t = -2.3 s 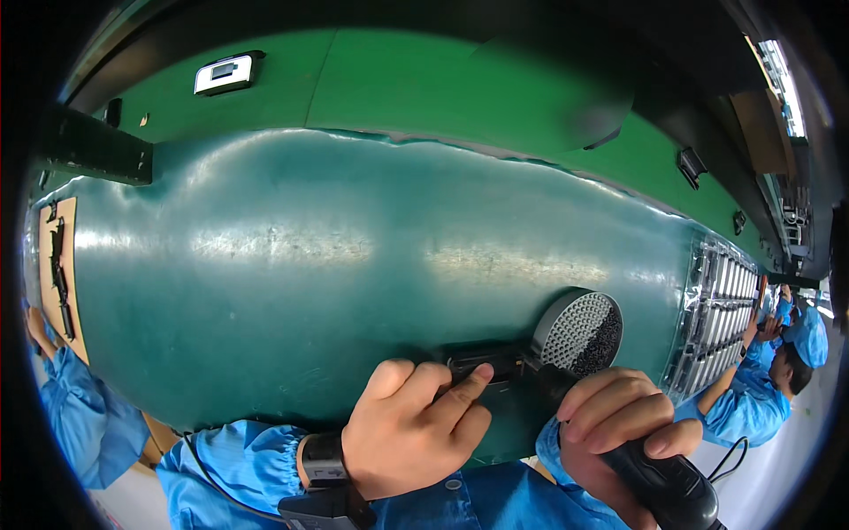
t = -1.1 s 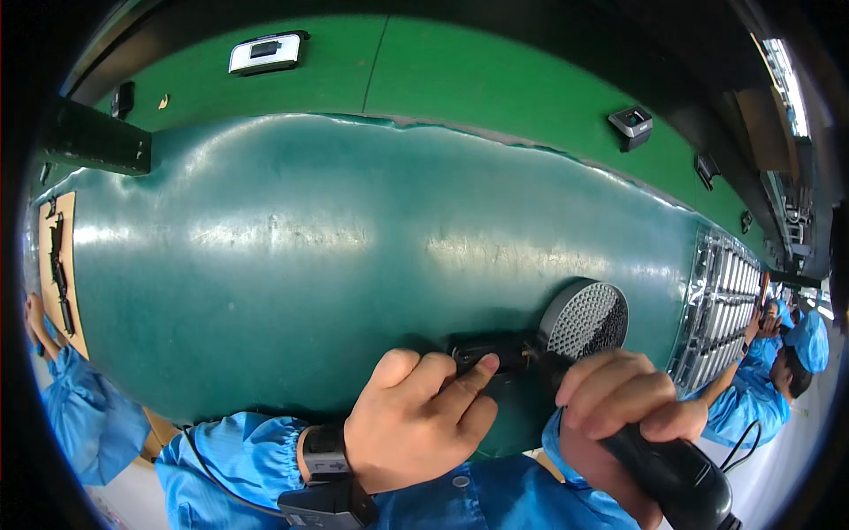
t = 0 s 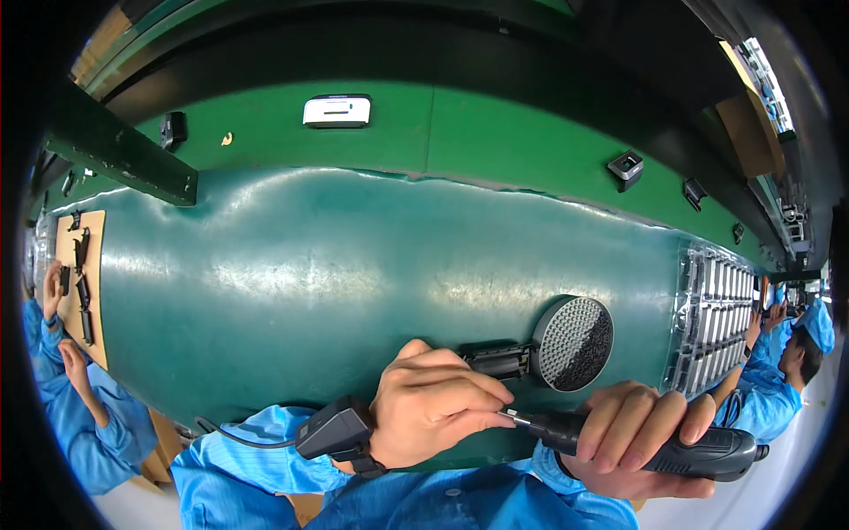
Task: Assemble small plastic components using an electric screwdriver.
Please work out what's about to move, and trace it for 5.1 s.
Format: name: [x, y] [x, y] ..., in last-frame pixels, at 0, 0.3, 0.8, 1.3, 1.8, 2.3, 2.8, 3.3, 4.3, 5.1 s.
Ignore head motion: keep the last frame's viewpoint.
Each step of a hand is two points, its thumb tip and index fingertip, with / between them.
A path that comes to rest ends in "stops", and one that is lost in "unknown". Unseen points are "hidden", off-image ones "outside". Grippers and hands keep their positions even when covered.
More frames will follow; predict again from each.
black electric screwdriver: [643, 444] [642, 445] [619, 422] [566, 424] [559, 425] [541, 427] [632, 413] [669, 364] [662, 347] [672, 342]
black plastic device housing: [494, 362] [494, 362] [492, 362] [485, 361] [481, 360] [482, 360] [467, 364] [452, 358] [446, 354] [455, 356]
left hand: [504, 424]/[494, 407] [505, 428]/[504, 392] [468, 401]/[483, 353] [464, 396]/[481, 350] [458, 397]/[476, 349] [456, 397]/[474, 350] [454, 399]/[460, 350] [421, 391]/[440, 339] [413, 387]/[435, 335] [419, 382]/[429, 347]
right hand: [707, 493]/[693, 426] [697, 500]/[687, 428] [680, 498]/[674, 400] outside/[603, 411] outside/[594, 407] outside/[563, 406] [680, 508]/[679, 391] [692, 463]/[705, 331] [688, 441]/[684, 305] [712, 424]/[701, 307]

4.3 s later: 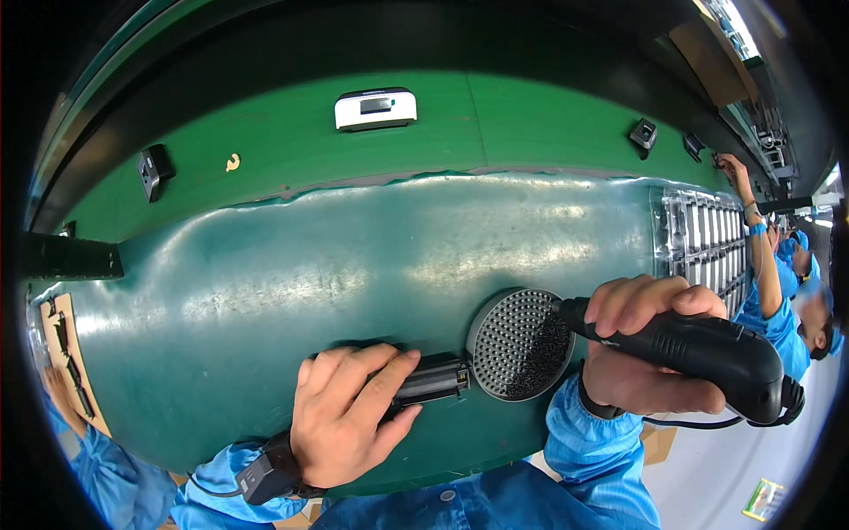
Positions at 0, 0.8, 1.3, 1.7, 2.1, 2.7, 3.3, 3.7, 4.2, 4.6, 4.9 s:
black electric screwdriver: [670, 342] [680, 329] [549, 466] [526, 461] [458, 518] [686, 296] [652, 247] [642, 237] [637, 233] stops
black plastic device housing: [427, 379] [437, 379] [432, 386] [426, 387] [420, 387] [421, 401] [375, 306] [355, 102] [390, 95] stops
round perforated screw tray: [520, 344] [520, 344] [520, 344] [520, 344] [520, 344] [520, 344] [520, 344] [520, 344] [520, 344] [510, 340] [485, 324]
left hand: [403, 411]/[411, 358] [408, 405]/[407, 371] [411, 408]/[423, 374] [409, 408]/[421, 377] [407, 412]/[419, 374] [396, 409]/[404, 375] [345, 328]/[317, 273] [329, 144]/[313, 88] [510, 381]/[540, 277] [488, 361]/[461, 250] [468, 340]/[415, 252]
right hand: [705, 441]/[691, 291] [728, 413]/[709, 286] outside/[573, 464] outside/[544, 445] outside/[436, 492] [755, 332]/[728, 268] [707, 257]/[667, 217] [694, 239]/[654, 211] [690, 232]/[649, 206] stops

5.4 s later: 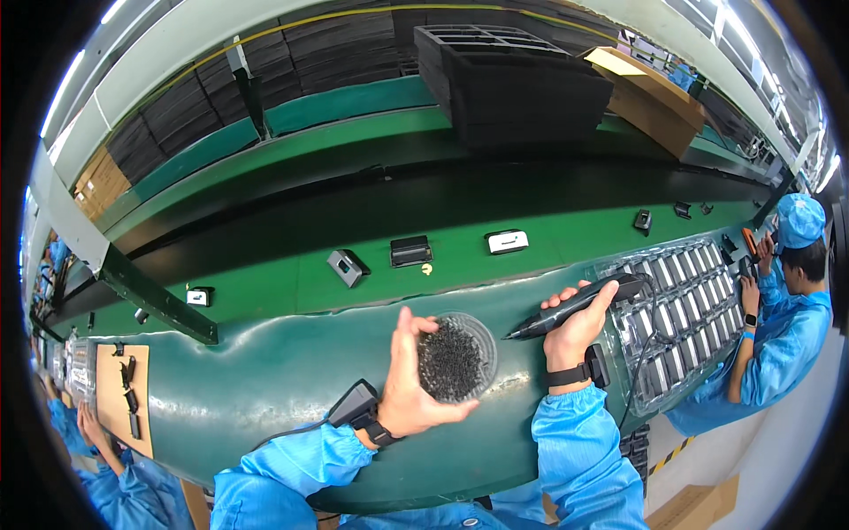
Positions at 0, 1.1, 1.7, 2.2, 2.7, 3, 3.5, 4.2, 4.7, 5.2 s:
black electric screwdriver: [574, 306] [573, 306] [579, 307] [576, 307] [574, 307] [575, 307] [574, 306] [575, 306] [569, 301] [557, 303]
round perforated screw tray: [455, 358] [466, 367] [466, 385] [462, 379] [459, 375] [457, 369] [471, 393] [471, 389] [466, 384] [459, 384]
left hand: [470, 403]/[402, 306] [473, 413]/[417, 319] [458, 427]/[474, 335] [466, 419]/[456, 331] [459, 412]/[449, 315] [458, 412]/[447, 313] [466, 433]/[468, 339] [463, 428]/[463, 332] [461, 435]/[460, 339] [459, 428]/[440, 332]

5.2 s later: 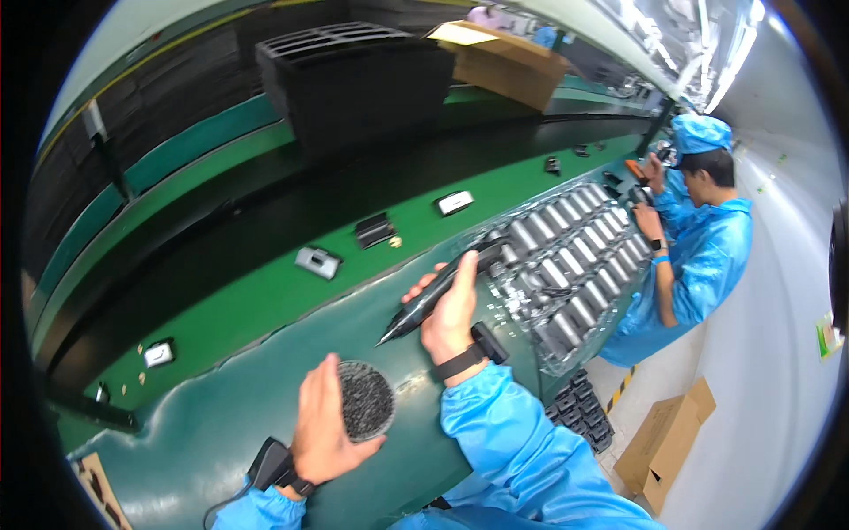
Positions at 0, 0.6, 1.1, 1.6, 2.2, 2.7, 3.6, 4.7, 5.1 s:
round perforated screw tray: [358, 400] [371, 403] [377, 406] [399, 414] [366, 409] [365, 402] [301, 381] [321, 389] [321, 389]
left hand: [380, 441]/[321, 355] [395, 441]/[318, 353] [402, 442]/[322, 362] [422, 455]/[360, 373] [367, 443]/[355, 355] [385, 443]/[345, 348] [299, 430]/[246, 316] [201, 328]/[185, 310] [203, 312]/[199, 310]
right hand: [476, 254]/[439, 267] [492, 253]/[452, 265] [491, 251]/[451, 265] [488, 251]/[451, 266] [489, 252]/[451, 265] [486, 255]/[446, 268] [460, 256]/[427, 270] [447, 259]/[416, 268] [456, 256]/[422, 267]

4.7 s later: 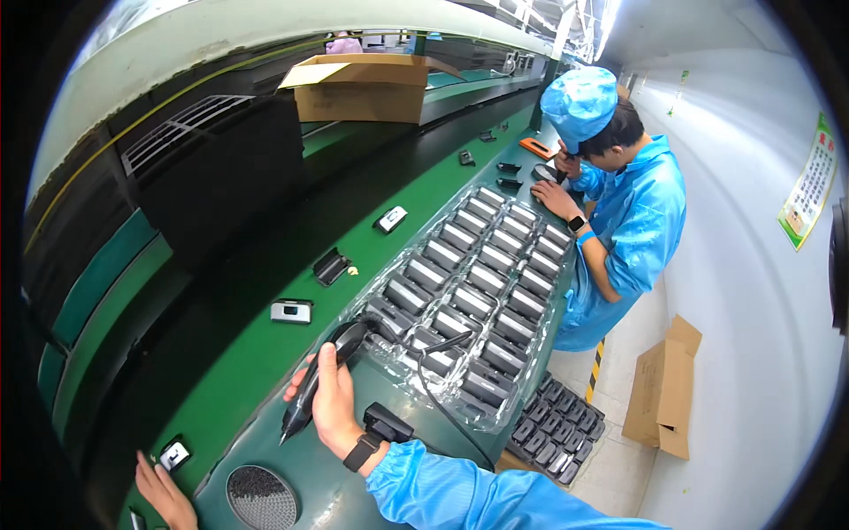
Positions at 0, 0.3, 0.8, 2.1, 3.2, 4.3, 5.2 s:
black electric screwdriver: [318, 371] [320, 374] [321, 371] [307, 529] outside outside outside
black and silver device housing: [174, 454] [174, 454] [182, 434] outside outside stops
left hand: [158, 468]/[140, 455] [156, 449]/[153, 446] [170, 448]/[169, 452] outside outside stops
right hand: [327, 347]/[306, 362] [335, 342]/[312, 358] [341, 337]/[316, 352] outside/[272, 502] outside/[263, 517] outside outside

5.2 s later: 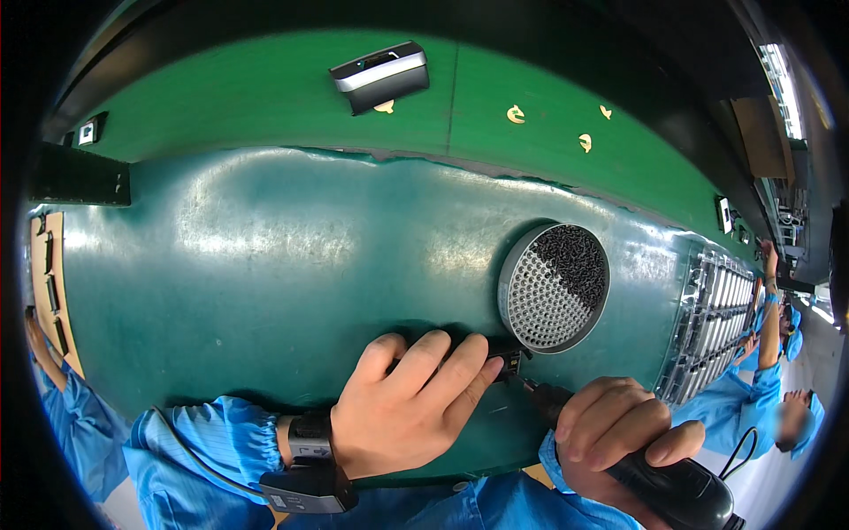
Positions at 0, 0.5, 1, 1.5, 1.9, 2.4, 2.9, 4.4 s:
black electric screwdriver: [637, 457] [616, 463] [675, 444] [679, 391] [670, 387] [669, 408] [611, 453] [631, 422]
black and silver device housing: [488, 360] [484, 359] [444, 348] [458, 358] [453, 359] [456, 369] hidden [443, 370]
left hand: [463, 390]/[485, 363] [459, 390]/[481, 363] [427, 382]/[454, 355] [431, 399]/[453, 343] [427, 397]/[436, 337] [426, 399]/[444, 357] unknown
right hand: outside/[657, 454] outside/[630, 462] outside/[729, 419] [726, 476]/[716, 354] [715, 475]/[695, 349] [710, 499]/[705, 385] outside/[642, 454] [665, 524]/[665, 392]

